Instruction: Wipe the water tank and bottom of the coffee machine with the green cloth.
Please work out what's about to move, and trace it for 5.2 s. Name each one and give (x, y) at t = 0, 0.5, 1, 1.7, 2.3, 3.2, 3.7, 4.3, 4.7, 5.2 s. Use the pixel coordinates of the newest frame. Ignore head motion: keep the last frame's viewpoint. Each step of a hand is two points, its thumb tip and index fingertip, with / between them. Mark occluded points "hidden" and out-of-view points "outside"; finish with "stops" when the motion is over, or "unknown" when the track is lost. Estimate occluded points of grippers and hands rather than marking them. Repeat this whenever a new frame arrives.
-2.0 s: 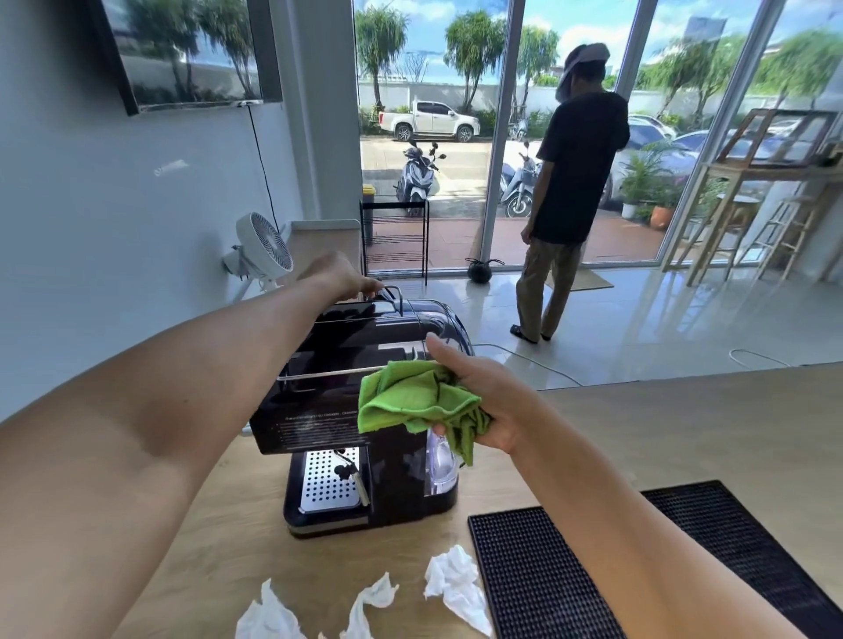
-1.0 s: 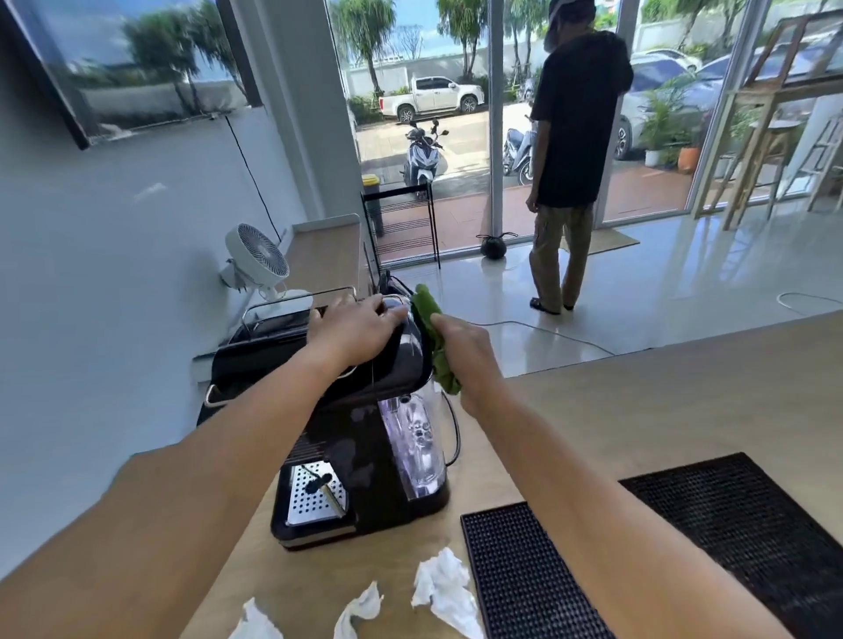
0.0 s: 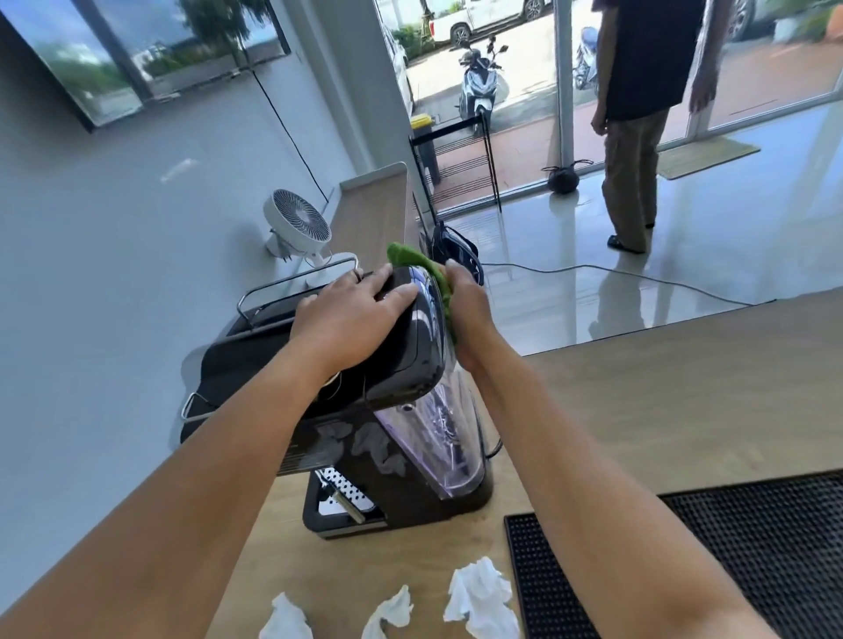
green cloth: (428, 274) (453, 332) hidden hidden (458, 332) (469, 370) (413, 261) (440, 305) (435, 346) (411, 365)
left hand: (414, 282)/(391, 260) (414, 283)/(391, 260) (419, 284)/(392, 259) (429, 287)/(393, 260) (433, 285)/(394, 259) (427, 286)/(392, 262) (380, 275)/(385, 259) (382, 275)/(387, 258) stops
right hand: (443, 262)/(409, 274) (465, 306)/(430, 301) (420, 337)/(422, 351) (450, 359)/(445, 387) (452, 303)/(425, 290) (471, 380)/(452, 396) (430, 255)/(405, 271) (452, 307)/(428, 288) (440, 382)/(436, 344) (397, 398)/(396, 386)

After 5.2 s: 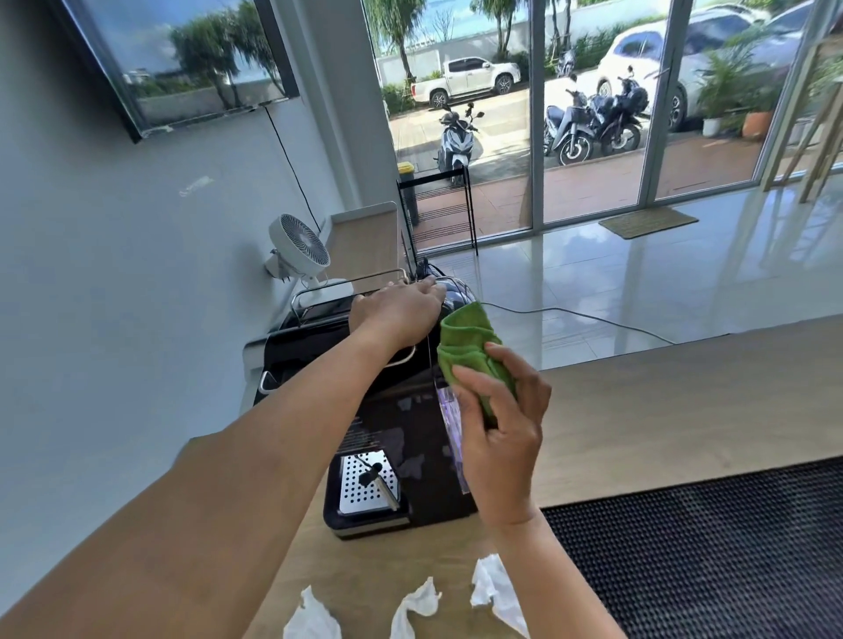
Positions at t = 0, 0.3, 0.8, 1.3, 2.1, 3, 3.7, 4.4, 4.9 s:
green cloth: (470, 353) (462, 352) (491, 343) (460, 412) (500, 404) (489, 359) (481, 353) hidden hidden
right hand: (457, 380)/(457, 370) (448, 381)/(446, 369) (491, 319)/(470, 310) (441, 435)/(482, 391) (518, 425)/(501, 403) (493, 346)/(482, 324) (478, 349)/(454, 353) (466, 311)/(451, 321) (474, 382)/(459, 404)

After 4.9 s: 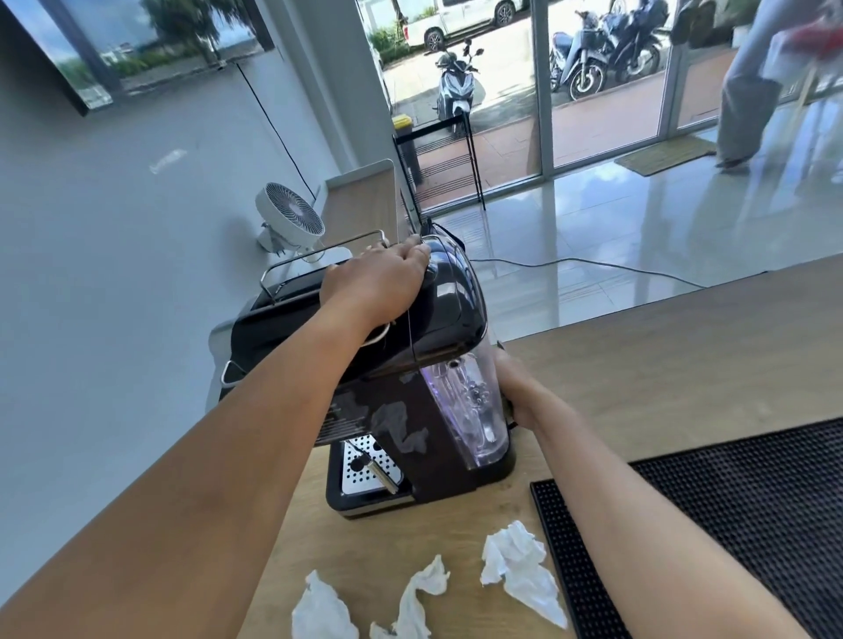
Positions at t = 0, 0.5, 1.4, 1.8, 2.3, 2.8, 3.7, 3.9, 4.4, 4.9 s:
green cloth: hidden (489, 371) (524, 420) (506, 445) (484, 411) (410, 411) (427, 435) (425, 434) (455, 488) (463, 483)
left hand: (421, 242)/(419, 232) (423, 242)/(418, 231) (423, 239)/(418, 229) (424, 240)/(420, 231) (420, 255)/(406, 221) (410, 266)/(403, 240) stops
right hand: (478, 350)/(464, 376) (489, 379)/(517, 322) (514, 447)/(531, 413) (511, 444)/(529, 414) (460, 440)/(509, 396) (428, 445)/(378, 425) (452, 453)/(396, 440) (446, 458)/(394, 442) (483, 503)/(431, 512) (500, 494)/(451, 497)

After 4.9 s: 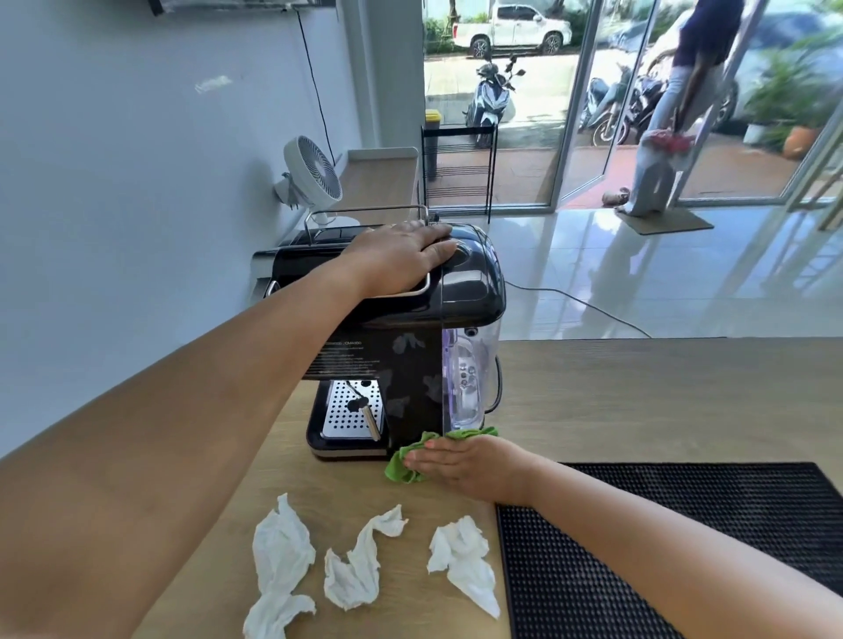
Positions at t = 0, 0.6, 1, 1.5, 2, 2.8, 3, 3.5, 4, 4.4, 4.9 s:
green cloth: (432, 449) (498, 367) (490, 393) (490, 401) (490, 365) (498, 300) (495, 313) (488, 342) (484, 361) (496, 288) (510, 305)
left hand: (452, 245)/(447, 224) (453, 247)/(452, 228) (453, 243)/(454, 226) (461, 239)/(456, 226) (489, 237)/(464, 220) (492, 233)/(467, 215) (492, 233)/(467, 217) (491, 234)/(466, 216) (488, 233)/(462, 216) (485, 235)/(459, 219) (492, 235)/(461, 219)
right hand: (462, 465)/(419, 459) (493, 376)/(481, 352) (509, 375)/(501, 348) (499, 371)/(478, 356) (494, 355)/(463, 357) (505, 289)/(471, 285) (487, 268)/(466, 280) (488, 326)/(478, 342) (492, 345)/(462, 362) (501, 275)/(469, 273) (522, 312)/(508, 283)

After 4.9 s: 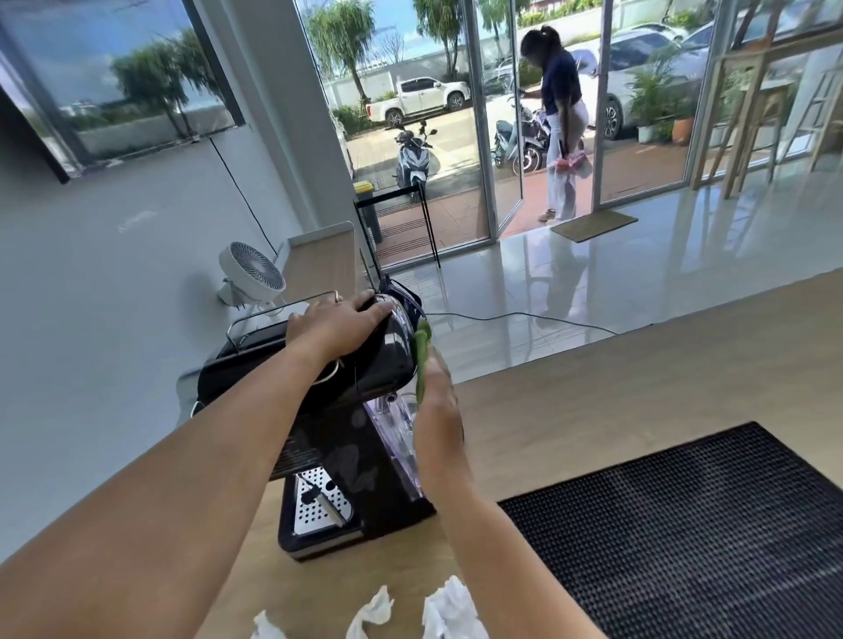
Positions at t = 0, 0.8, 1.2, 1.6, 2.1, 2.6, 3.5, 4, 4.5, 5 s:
green cloth: (421, 358) (456, 448) (398, 468) (332, 458) (237, 446) (254, 436) (378, 317) (382, 329) (377, 332) (380, 358)
left hand: (394, 301)/(371, 291) (392, 300)/(373, 290) (368, 310)/(360, 297) (268, 277)/(283, 277) (284, 304)/(297, 298) (294, 303)/(303, 307) (236, 331)/(228, 342) (236, 346)/(233, 351) (238, 361)/(238, 364) (215, 393)/(218, 404)
right hand: (429, 363)/(419, 338) (444, 463)/(464, 459) (397, 470)/(435, 441) (365, 401)/(333, 415) (272, 392)/(253, 396) (282, 394)/(261, 402) (375, 290)/(372, 298) (375, 301)/(379, 311) (367, 303)/(375, 317) (366, 312)/(374, 343)

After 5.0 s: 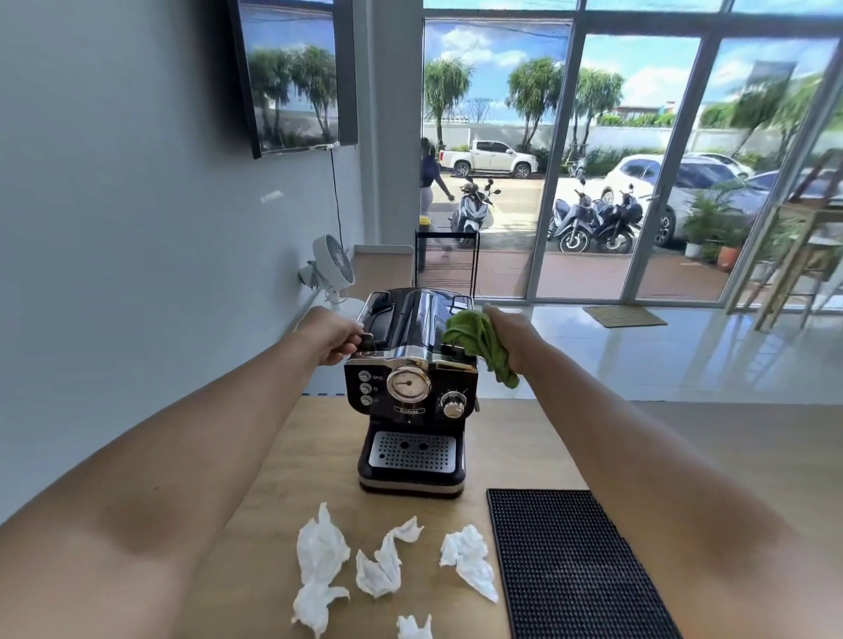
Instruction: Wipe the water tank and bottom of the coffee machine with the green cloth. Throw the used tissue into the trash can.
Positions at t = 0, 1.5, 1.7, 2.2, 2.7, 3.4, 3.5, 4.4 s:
green cloth: (478, 341) (557, 457) (581, 471) (591, 444) (600, 453) (626, 502) (609, 478) (591, 481)
left hand: (360, 330)/(361, 338) (563, 413)/(562, 402) (546, 427)/(567, 418) (577, 392)/(592, 395) (559, 414)/(570, 397) (633, 433)/(627, 429) (624, 418)/(618, 420) (578, 431)/(583, 419)
right hand: (479, 308)/(477, 330) (611, 482)/(613, 471) (643, 478)/(634, 455) (640, 463)/(620, 473) (663, 435)/(639, 442) (651, 431)/(666, 423) (665, 458)/(677, 446) (646, 468)/(646, 465)

